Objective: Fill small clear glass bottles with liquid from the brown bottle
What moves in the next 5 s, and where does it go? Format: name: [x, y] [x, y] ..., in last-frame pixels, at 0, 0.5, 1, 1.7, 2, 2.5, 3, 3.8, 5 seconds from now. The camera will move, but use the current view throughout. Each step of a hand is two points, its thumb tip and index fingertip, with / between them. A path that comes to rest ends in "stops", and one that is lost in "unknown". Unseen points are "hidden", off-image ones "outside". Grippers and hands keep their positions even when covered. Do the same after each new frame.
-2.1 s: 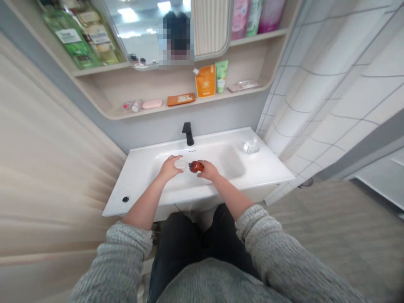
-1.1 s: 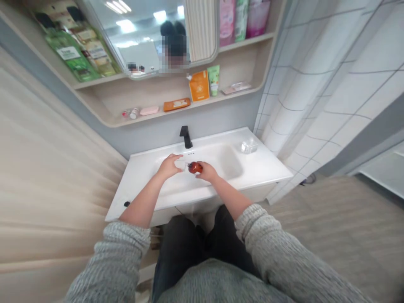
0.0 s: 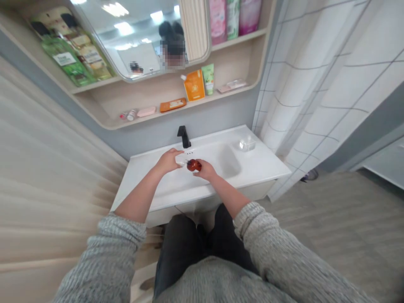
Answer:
smooth clear glass bottle: [181, 159] [182, 158] [183, 157] [186, 155] [187, 154] [188, 154] [190, 154] [190, 154] [161, 181]
left hand: [180, 166]/[185, 153] [181, 163]/[187, 153] [180, 162]/[188, 151] [182, 157]/[191, 149] [182, 157]/[191, 149] [183, 154]/[194, 149] [184, 154]/[195, 148] [184, 155]/[195, 149] [167, 184]/[157, 181]

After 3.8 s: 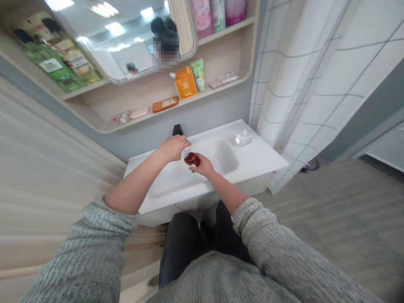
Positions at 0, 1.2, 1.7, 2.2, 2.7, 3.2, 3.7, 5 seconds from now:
brown bottle with white label: [193, 160] [196, 161] [246, 152] [256, 148] stops
smooth clear glass bottle: [186, 152] [160, 181] [161, 182] [162, 181] [179, 177] [188, 177] [190, 177] [190, 173]
left hand: [180, 153]/[190, 147] [165, 183]/[156, 181] [167, 184]/[158, 181] [167, 184]/[159, 180] [183, 182]/[180, 175] [178, 184]/[177, 178] [176, 183]/[176, 181] [128, 202]/[125, 199]
right hand: [189, 169]/[193, 154] [190, 167]/[196, 156] [234, 154]/[246, 141] [251, 148]/[271, 139] [183, 185]/[181, 170] [191, 182]/[191, 173] stops

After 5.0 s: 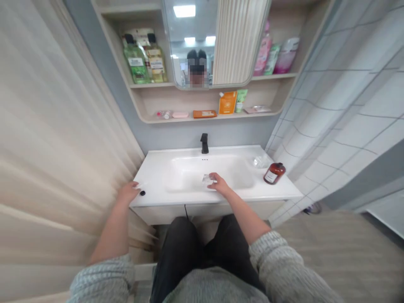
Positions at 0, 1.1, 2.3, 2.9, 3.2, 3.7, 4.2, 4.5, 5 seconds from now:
smooth clear glass bottle: [208, 179] [207, 183] [208, 182] [209, 183] [209, 182] [208, 182] [209, 182] [210, 182] [189, 174]
white pump cap with tube: [137, 187] [200, 176] [206, 178] [207, 177] [208, 177] [207, 178] [207, 177] [207, 178] [181, 169]
left hand: [141, 190]/[139, 187] [200, 178]/[200, 175] [204, 183]/[207, 178] [209, 177]/[204, 174] [205, 182]/[210, 175] [205, 186]/[211, 178] [204, 182]/[208, 178] [206, 182]/[207, 179] [182, 169]/[181, 169]

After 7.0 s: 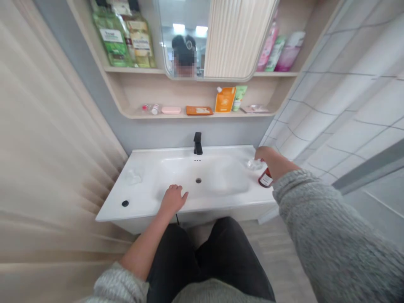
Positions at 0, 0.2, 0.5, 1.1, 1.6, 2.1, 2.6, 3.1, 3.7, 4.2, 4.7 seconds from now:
textured clear glass bottle: hidden [250, 163] [223, 167] [194, 193] [199, 195] stops
white pump cap with tube: hidden hidden [226, 158] [196, 186] [199, 191] stops
left hand: [186, 193]/[183, 192] [186, 193]/[183, 192] [186, 193]/[183, 188] [198, 200]/[193, 188] [197, 204]/[197, 187] [201, 192]/[201, 186] [203, 192]/[201, 187] [203, 193]/[197, 186] [198, 194]/[196, 180] stops

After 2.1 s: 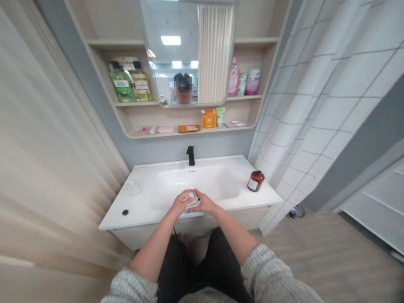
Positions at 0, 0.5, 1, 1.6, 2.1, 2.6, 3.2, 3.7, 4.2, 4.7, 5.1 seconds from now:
white pump cap with tube: [191, 196] [190, 196] [191, 197] [190, 195] [190, 195] [190, 194] [190, 194] [190, 190] [187, 189] [174, 189] [136, 197]
left hand: [193, 198]/[194, 194] [195, 199]/[194, 195] [195, 200]/[191, 194] [191, 201]/[189, 188] [191, 202]/[189, 188] [191, 201]/[189, 188] [192, 197]/[189, 188] [191, 192]/[191, 187] [189, 190]/[186, 187] [177, 189]/[173, 188] [141, 197]/[136, 197]

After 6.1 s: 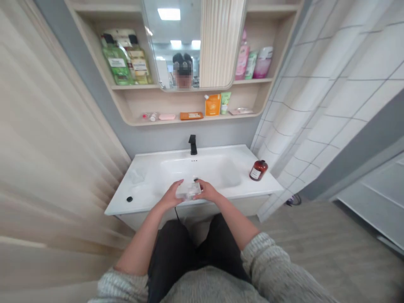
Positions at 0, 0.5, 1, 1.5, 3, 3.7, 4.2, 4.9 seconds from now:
brown bottle with white label: [258, 170] [258, 170] [258, 170] [259, 170] [199, 179] [198, 180] stops
textured clear glass bottle: [191, 190] [192, 189] [186, 186] [184, 185] [182, 178] [184, 180] stops
left hand: [182, 198]/[183, 183] [194, 197]/[189, 185] [191, 192]/[183, 182] [191, 190]/[182, 181] [186, 184]/[181, 175] [188, 187]/[183, 175] unknown
right hand: [191, 201]/[194, 188] [191, 198]/[192, 181] [248, 177]/[252, 180] [249, 172]/[269, 166] [199, 188]/[199, 176] [200, 189]/[198, 178] stops

